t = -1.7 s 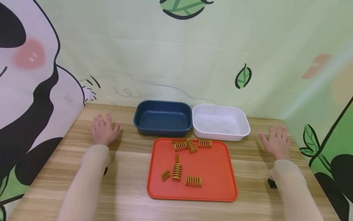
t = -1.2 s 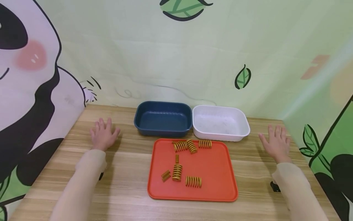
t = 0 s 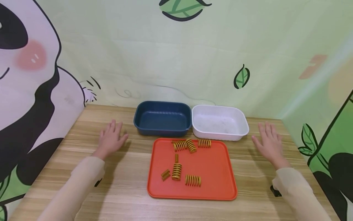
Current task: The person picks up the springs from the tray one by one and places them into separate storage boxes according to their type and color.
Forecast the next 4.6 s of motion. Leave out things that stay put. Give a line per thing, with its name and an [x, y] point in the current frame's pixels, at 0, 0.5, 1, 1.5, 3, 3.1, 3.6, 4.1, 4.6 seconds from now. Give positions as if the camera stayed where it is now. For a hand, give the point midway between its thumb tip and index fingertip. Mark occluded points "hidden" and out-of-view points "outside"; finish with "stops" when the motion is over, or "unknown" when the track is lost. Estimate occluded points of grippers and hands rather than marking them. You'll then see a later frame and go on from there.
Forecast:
left hand: [127, 127] [132, 133] [137, 136] [141, 142] [152, 148] stops

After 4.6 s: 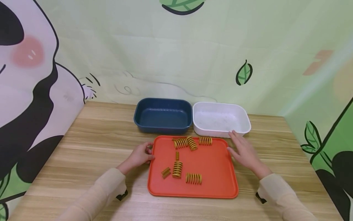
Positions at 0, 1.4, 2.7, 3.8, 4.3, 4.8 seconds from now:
right hand: [222, 138] [211, 140] [203, 139] stops

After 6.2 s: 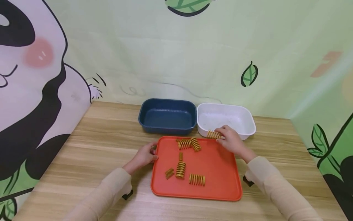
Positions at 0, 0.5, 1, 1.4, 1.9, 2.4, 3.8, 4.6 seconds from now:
large yellow coil spring: [215, 135] [219, 129] [220, 127] [220, 126] [219, 124] [218, 123] [217, 123] [218, 126]
right hand: [210, 134] [214, 129] [216, 126] [215, 125] [215, 123] stops

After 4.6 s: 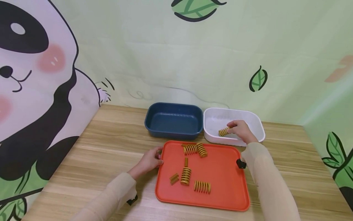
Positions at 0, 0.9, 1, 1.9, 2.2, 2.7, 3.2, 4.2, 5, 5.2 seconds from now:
right hand: [221, 127] [219, 129] [219, 129] [219, 125] [219, 126] [218, 128] [214, 130] [206, 140] [200, 145] [199, 146]

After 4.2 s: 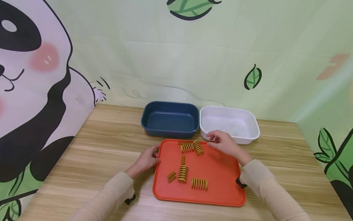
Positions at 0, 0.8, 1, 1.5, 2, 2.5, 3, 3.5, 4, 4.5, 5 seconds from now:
large yellow coil spring: [199, 148] [199, 148] [199, 148] [198, 147] [199, 147] [199, 147] [200, 148] [201, 146] [202, 140] [204, 136] [208, 131]
right hand: [203, 138] [197, 143] [196, 144] [194, 144] [193, 144] [194, 144] [195, 145] [196, 143] [198, 139] [200, 135] [204, 130]

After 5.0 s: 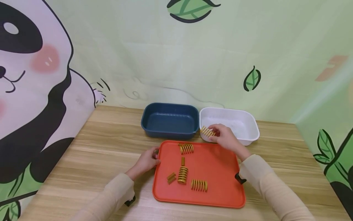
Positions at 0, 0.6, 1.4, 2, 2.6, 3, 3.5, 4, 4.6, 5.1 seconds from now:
large yellow coil spring: [208, 132] [211, 128] [214, 125] [216, 124] [216, 126] [217, 127] [217, 128] [217, 127] [217, 131] [216, 131]
right hand: [204, 131] [207, 127] [210, 124] [212, 124] [213, 125] stops

